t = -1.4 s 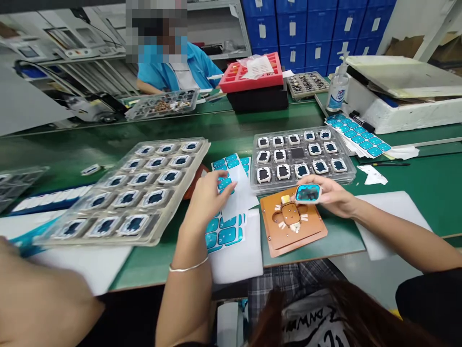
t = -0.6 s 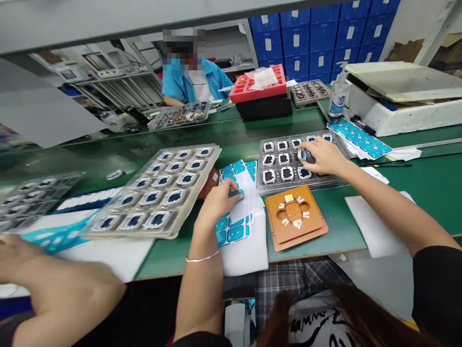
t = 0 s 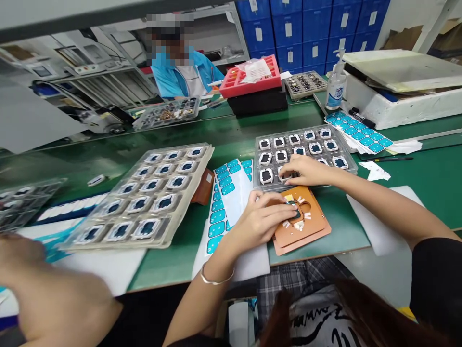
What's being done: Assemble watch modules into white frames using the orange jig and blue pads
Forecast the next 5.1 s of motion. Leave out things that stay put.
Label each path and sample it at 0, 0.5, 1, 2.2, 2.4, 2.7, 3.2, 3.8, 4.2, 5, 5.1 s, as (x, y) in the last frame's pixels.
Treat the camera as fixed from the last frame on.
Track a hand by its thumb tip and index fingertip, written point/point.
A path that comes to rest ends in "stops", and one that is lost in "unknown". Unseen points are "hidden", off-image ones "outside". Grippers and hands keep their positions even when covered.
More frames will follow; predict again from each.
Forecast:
white watch frame: (286, 175) (300, 200) (304, 204) (294, 210) (302, 198) (318, 172) (318, 170) (285, 174) stops
white watch frame: (266, 175) (266, 175) (266, 175) (266, 175) (266, 175) (266, 175) (266, 175) (266, 175) (267, 177) (312, 197) (311, 197)
backing sheet of blue pads: (235, 191) (235, 191) (235, 191) (235, 191) (235, 191) (239, 193) (237, 193) (240, 194) (242, 197) (244, 199) (245, 199)
blue adhesive pad: (295, 208) (297, 213) (295, 216) (293, 211) (303, 198) (319, 172) (318, 170) hidden hidden hidden hidden
left hand: (281, 215)/(300, 214) (280, 216)/(301, 220) (289, 224)/(299, 214) (296, 226)/(295, 195) (253, 186)/(250, 174) (242, 197)/(232, 185) (247, 200)/(232, 191) (249, 203)/(231, 187) (248, 198)/(232, 188) (247, 202)/(235, 193) (247, 202)/(235, 194)
right hand: (286, 183)/(280, 180) (309, 206)/(304, 201) (316, 209)/(308, 201) (300, 223)/(292, 200) (309, 211)/(298, 186) (328, 168)/(310, 171) (321, 161)/(296, 172) (277, 180)/(270, 177) (270, 185)/(264, 182) (320, 199)/(309, 192) (319, 199)/(310, 193)

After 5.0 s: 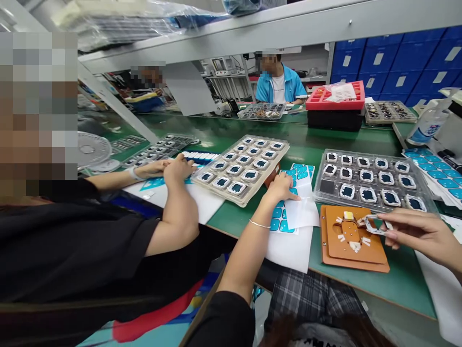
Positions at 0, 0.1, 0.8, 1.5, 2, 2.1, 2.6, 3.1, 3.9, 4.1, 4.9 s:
white watch frame: (378, 225) (377, 224) (368, 225) (371, 227) (370, 226) (369, 226) (356, 227) (353, 228) (369, 212) (394, 193) (399, 203)
backing sheet of blue pads: (302, 198) (302, 198) (302, 199) (303, 202) (323, 188) (323, 188) (323, 188) (323, 188) (323, 188) (304, 198) (302, 203)
blue adhesive pad: hidden hidden hidden (294, 187) (352, 232) (352, 233) (354, 229) (351, 229) (384, 200) (393, 193) (397, 203)
left hand: (299, 201)/(292, 189) (298, 201)/(292, 190) (296, 200)/(289, 189) (298, 191)/(298, 192) (337, 229)/(351, 237) (337, 228)/(350, 236) (347, 238)/(348, 217) (347, 241)/(347, 219) (322, 201)/(320, 191) (299, 198)/(296, 187) (298, 206)/(287, 193)
right hand: (385, 231)/(375, 218) (383, 231)/(376, 219) (374, 236)/(367, 224) (378, 241)/(373, 230) (376, 238)/(369, 226) (376, 238)/(368, 226) (362, 241)/(361, 230) (358, 240)/(355, 233) (379, 217)/(376, 209) (406, 194)/(384, 194) (415, 205)/(385, 202)

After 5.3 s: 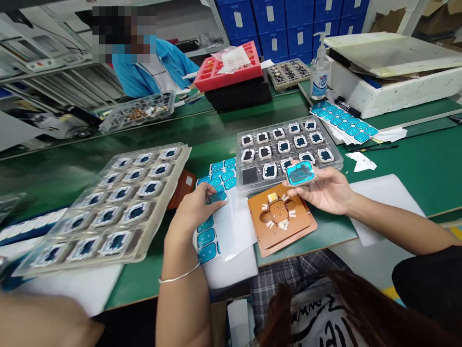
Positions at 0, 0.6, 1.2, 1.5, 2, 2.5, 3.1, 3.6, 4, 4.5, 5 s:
white watch frame: (300, 173) (294, 210) (292, 205) (281, 193) (271, 218) (270, 219) (271, 216) (270, 215) (275, 215) (276, 218) (270, 218)
backing sheet of blue pads: (232, 207) (213, 204) stops
blue adhesive pad: (300, 173) (296, 216) (295, 209) (285, 194) (279, 221) (279, 223) (278, 220) (277, 220) (282, 221) (282, 225) (275, 223)
blue adhesive pad: (217, 196) (274, 221) (279, 214) (279, 207) stops
left hand: (225, 202)/(213, 195) (261, 214)/(276, 216) (266, 213)/(279, 214) (267, 213)/(276, 204) (273, 228)/(275, 212) (270, 228)/(278, 216) (277, 230)/(275, 209) (274, 227)/(270, 216) (271, 228)/(272, 235) (271, 228)/(273, 230) (283, 231)/(273, 208)
right hand: (311, 175)/(290, 171) (313, 235)/(296, 203) (311, 227)/(295, 198) (295, 202)/(283, 184) (288, 230)/(266, 209) (287, 234)/(267, 211) (283, 225)/(266, 208) (285, 224)/(264, 202) (284, 230)/(267, 216) (285, 222)/(265, 221) (279, 216)/(276, 227)

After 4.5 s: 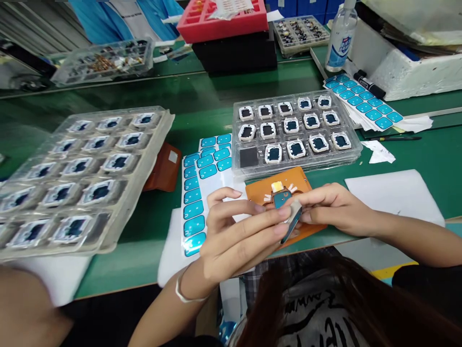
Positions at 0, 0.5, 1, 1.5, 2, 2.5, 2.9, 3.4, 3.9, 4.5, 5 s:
white watch frame: (292, 221) (286, 222) (291, 219) (294, 219) (244, 156) stops
white watch frame: (268, 130) (268, 130) (268, 130) (268, 130) (268, 130) (270, 126) (289, 171) (289, 185) (280, 203) (281, 204) (304, 197)
blue adhesive pad: (282, 199) (282, 199) (282, 199) (282, 199) (282, 199) (282, 199) (279, 212) (281, 210) (278, 205) (280, 206) (304, 199)
left hand: (278, 227)/(282, 231) (292, 232)/(287, 206) (294, 234)/(289, 203) (292, 224)/(294, 207) (230, 160)/(235, 157) (256, 171)/(256, 160) (283, 230)/(287, 210) (286, 232)/(287, 210) (289, 216)/(276, 189) (287, 216)/(278, 194) (254, 193)/(254, 157)
right hand: (296, 222)/(273, 219) (291, 215)/(286, 228) (290, 209)/(292, 221) (293, 229)/(290, 205) (246, 158)/(244, 155) (271, 138)/(265, 132) (291, 174)/(293, 163) (302, 194)/(295, 183) (293, 218)/(291, 204) (293, 219)/(293, 208) (320, 216)/(295, 177)

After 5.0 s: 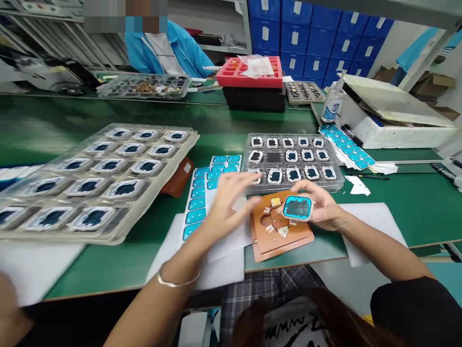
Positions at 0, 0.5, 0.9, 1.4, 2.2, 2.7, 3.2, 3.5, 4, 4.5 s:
white watch frame: (297, 207) (319, 206) (290, 173) (273, 155) stops
white watch frame: (255, 156) (255, 156) (255, 156) (255, 156) (257, 156) (297, 179) (288, 207) (290, 208) (278, 215) (279, 217)
backing sheet of blue pads: (224, 204) (226, 205) (227, 205) (222, 213) (223, 220) (217, 212) stops
blue adhesive pad: (297, 207) (318, 207) hidden hidden hidden hidden hidden hidden hidden hidden
blue adhesive pad: hidden hidden hidden hidden hidden (225, 183) (281, 221) (280, 222) (278, 217) (279, 217)
right hand: (307, 223)/(291, 195) (316, 186)/(293, 207) (292, 181)/(281, 168) (269, 157)/(264, 156) (263, 162)/(258, 157) (299, 178)/(291, 175) (292, 221)/(294, 222) (295, 223)/(289, 212) (285, 229)/(285, 222) (284, 232)/(287, 225)

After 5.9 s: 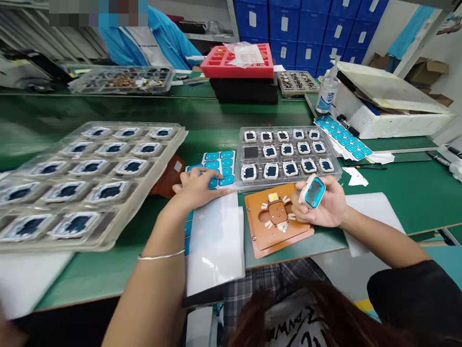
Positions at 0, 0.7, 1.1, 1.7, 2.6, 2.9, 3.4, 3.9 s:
white watch frame: (313, 192) (263, 141) (258, 146) (250, 152) stops
backing sheet of blue pads: (215, 222) (226, 227) (228, 225) (214, 238) (225, 226) (226, 226) (209, 214) (209, 214)
blue adhesive pad: hidden hidden hidden (196, 170) (261, 190) (280, 210) (280, 214) (279, 214)
left hand: (233, 189)/(223, 182) (231, 193)/(221, 183) (222, 179)/(210, 166) (180, 150)/(195, 157) (211, 161)/(207, 160) (213, 160)/(217, 162) (275, 241)/(280, 223) (267, 253)/(280, 223)
right hand: (319, 179)/(301, 190) (262, 147)/(259, 138) (224, 174)/(218, 171) (203, 191)/(179, 159) (254, 189)/(258, 182) (278, 206)/(276, 204) (273, 183)/(274, 182) (266, 140)/(260, 135)

